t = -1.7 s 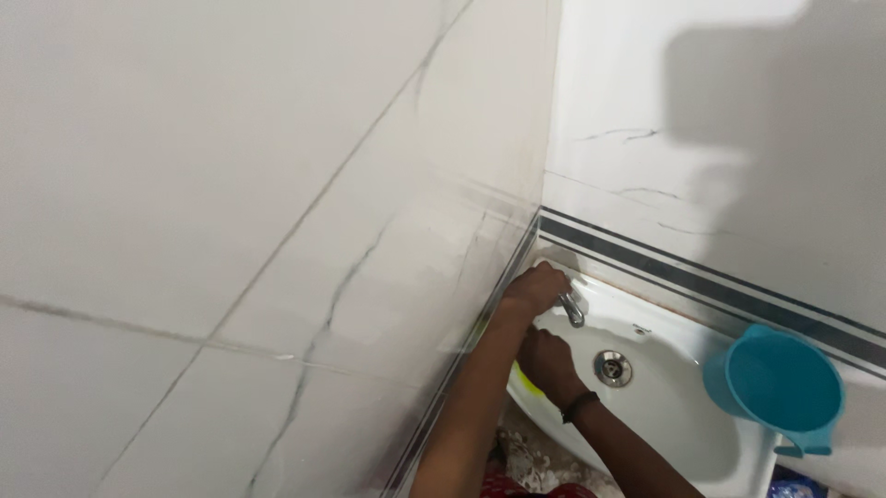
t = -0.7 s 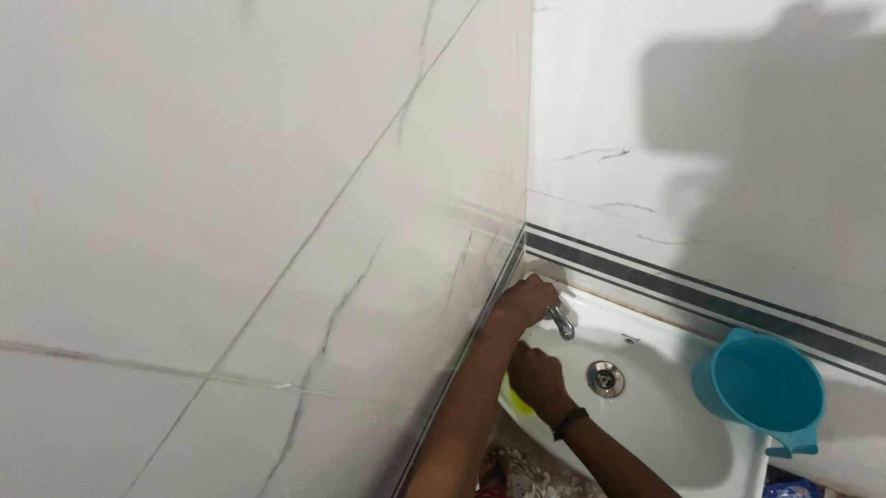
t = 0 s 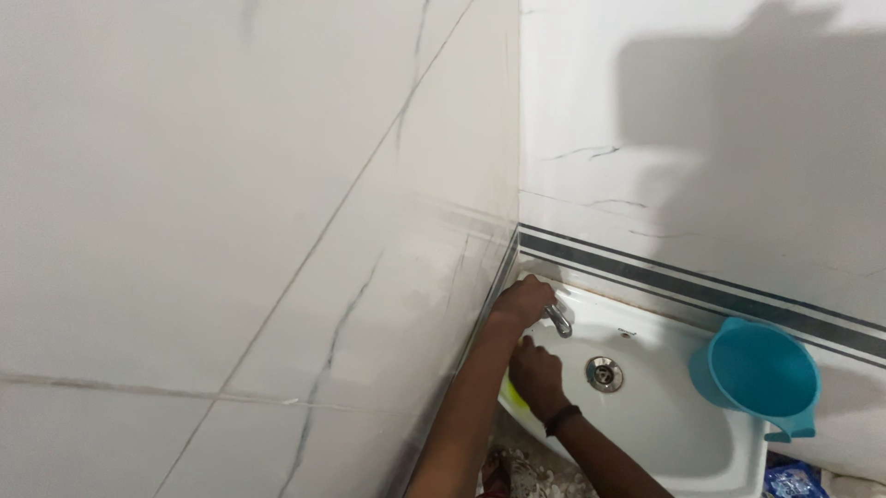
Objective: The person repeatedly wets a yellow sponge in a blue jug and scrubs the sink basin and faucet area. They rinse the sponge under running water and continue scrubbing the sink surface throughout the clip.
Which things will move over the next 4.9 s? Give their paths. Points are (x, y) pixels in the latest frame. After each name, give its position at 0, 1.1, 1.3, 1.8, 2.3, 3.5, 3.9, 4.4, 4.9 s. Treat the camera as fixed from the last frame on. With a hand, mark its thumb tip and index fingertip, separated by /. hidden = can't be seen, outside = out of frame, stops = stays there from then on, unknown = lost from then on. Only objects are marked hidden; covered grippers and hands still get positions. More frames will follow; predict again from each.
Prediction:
yellow sponge cloth: (515, 394) (527, 374) (509, 399) (515, 393) (510, 406) (511, 413) (520, 378) (504, 396) (505, 394)
left hand: (551, 300)/(544, 297) (541, 310)/(543, 304) (543, 312)/(542, 309) (541, 308)/(541, 303) (550, 306)/(547, 306) (539, 317)/(544, 310) (539, 315)/(542, 307) (546, 296)/(536, 300) (548, 302)/(538, 303)
right hand: (517, 356)/(520, 353) (534, 342)/(536, 332) (510, 360)/(514, 353) (511, 356)/(518, 348) (511, 383)/(509, 373) (512, 398)/(500, 379) (528, 361)/(526, 339) (508, 365)/(512, 359) (513, 364)/(514, 358)

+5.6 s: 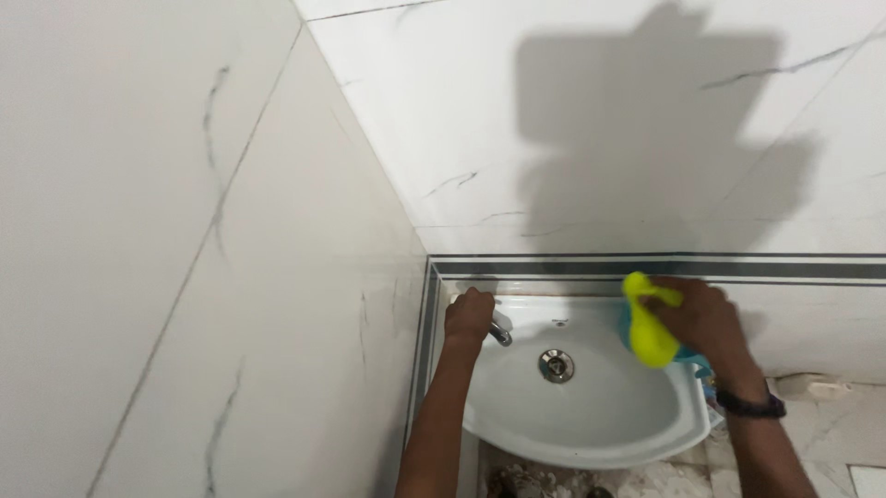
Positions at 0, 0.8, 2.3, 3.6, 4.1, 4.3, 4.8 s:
yellow sponge cloth: (649, 321) (641, 321) hidden (636, 306) (640, 287) (642, 288) (634, 308)
left hand: (481, 313)/(483, 312) (636, 328)/(627, 318) (615, 293)/(609, 295) (617, 278)/(629, 280) (648, 257)/(641, 265) (652, 259)/(651, 267) (620, 272)/(625, 281)
right hand: (639, 303)/(649, 283) (636, 308)/(651, 295) (605, 323)/(612, 309) (635, 326)/(659, 275) (651, 288)/(649, 264) (655, 292)/(648, 264) (646, 292)/(647, 271)

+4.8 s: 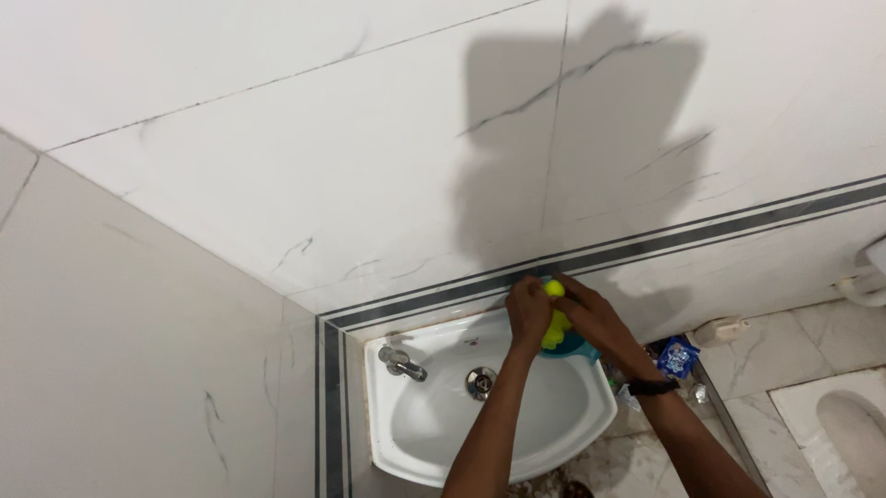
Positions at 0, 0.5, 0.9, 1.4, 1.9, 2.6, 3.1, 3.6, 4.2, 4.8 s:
yellow sponge cloth: (555, 315) (561, 306) (571, 302) (544, 290) (551, 299) (496, 314) (482, 327) (464, 339) (499, 325) (511, 323)
left hand: (535, 282)/(544, 288) (545, 276)/(555, 274) (566, 301)/(565, 270) (542, 289)/(528, 268) (539, 306)/(535, 274) (482, 315)/(482, 283) (440, 329)/(449, 302) (447, 373)/(444, 360) (434, 359)/(440, 352) (429, 356)/(431, 349)
right hand: (559, 300)/(559, 276) (559, 300)/(554, 265) (580, 293)/(570, 272) (550, 318)/(547, 262) (560, 305)/(553, 273) (481, 351)/(471, 294) (488, 343)/(484, 307) (491, 357)/(473, 329) (506, 344)/(498, 320) (517, 346)/(512, 317)

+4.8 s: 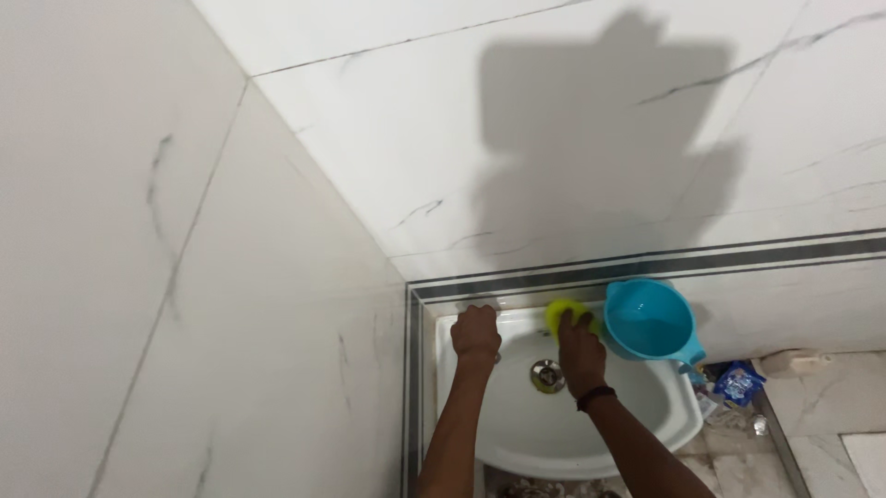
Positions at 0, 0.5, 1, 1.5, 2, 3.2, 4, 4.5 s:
yellow sponge cloth: (568, 315) (520, 325) (565, 318) (519, 323) (559, 315) (534, 318) (551, 313) (538, 318)
left hand: (484, 334)/(487, 327) (490, 339)/(489, 323) (488, 337)/(488, 324) (491, 340)/(488, 325) (490, 340)/(489, 326) (484, 330)/(486, 322) (489, 335)/(499, 326) (494, 333)/(505, 317)
right hand: (571, 338)/(569, 309) (515, 348)/(524, 319) (568, 334)/(569, 312) (522, 345)/(524, 313) (552, 343)/(561, 309) (548, 343)/(537, 314) (553, 337)/(552, 312) (545, 337)/(536, 316)

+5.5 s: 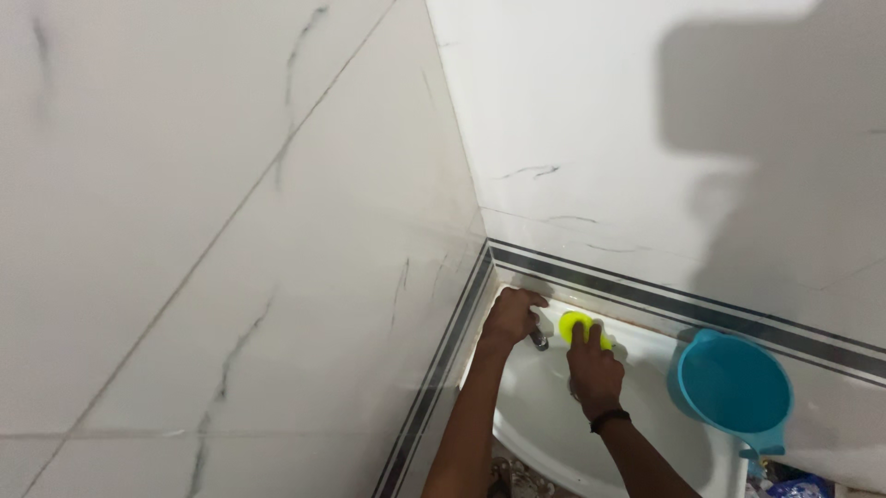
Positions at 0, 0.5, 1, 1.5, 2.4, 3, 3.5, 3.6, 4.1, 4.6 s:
yellow sponge cloth: (581, 329) (545, 348) (496, 389) (521, 375) (500, 405) (482, 418) (477, 418) (476, 420) (541, 477) (520, 454)
left hand: (533, 323)/(544, 304) (533, 327)/(543, 313) (525, 331)/(536, 319) (525, 333)/(533, 328) (522, 332)/(534, 324) (524, 332)/(534, 329) (521, 336)/(530, 333) (520, 338)/(529, 334) (523, 337)/(529, 334) (527, 348)/(534, 347)
right hand: (578, 351)/(584, 326) (535, 362)/(547, 330) (494, 389)/(511, 368) (520, 370)/(544, 365) (485, 395)/(503, 380) (473, 412)/(482, 387) (466, 418)/(472, 394) (467, 423)/(471, 398) (542, 491)/(540, 464) (518, 467)/(520, 441)

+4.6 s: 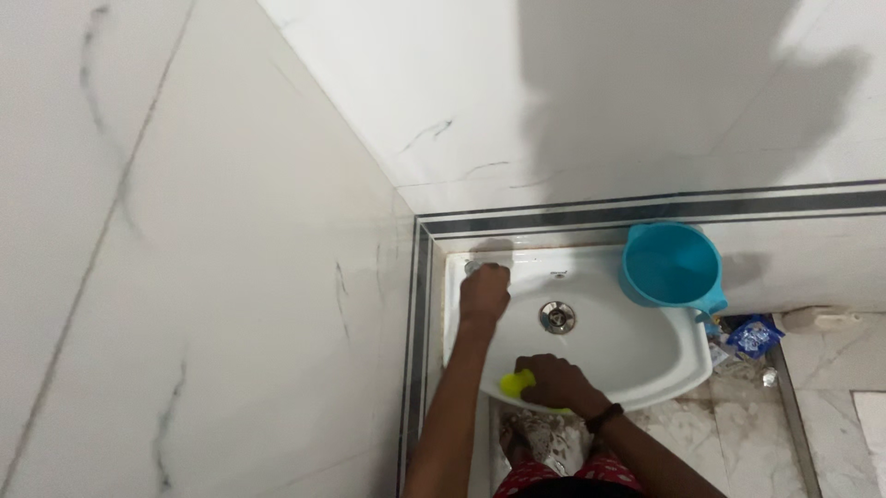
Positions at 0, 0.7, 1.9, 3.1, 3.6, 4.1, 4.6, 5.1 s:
yellow sponge cloth: (523, 386) (566, 384) (632, 258) (660, 237) (651, 235) (629, 264) (633, 268) (637, 273)
left hand: (495, 290)/(500, 286) (502, 294)/(510, 288) (598, 259)/(596, 260) (636, 241)/(639, 221) (629, 240)/(625, 232) (627, 273)/(621, 256) (625, 248)/(626, 247) (644, 227)/(642, 234)
right hand: (526, 397)/(520, 374) (571, 389)/(574, 372) (640, 261)/(653, 251) (656, 220)/(664, 219) (655, 245)/(667, 222) (638, 266)/(642, 261) (618, 257)/(625, 247) (634, 249)/(650, 244)

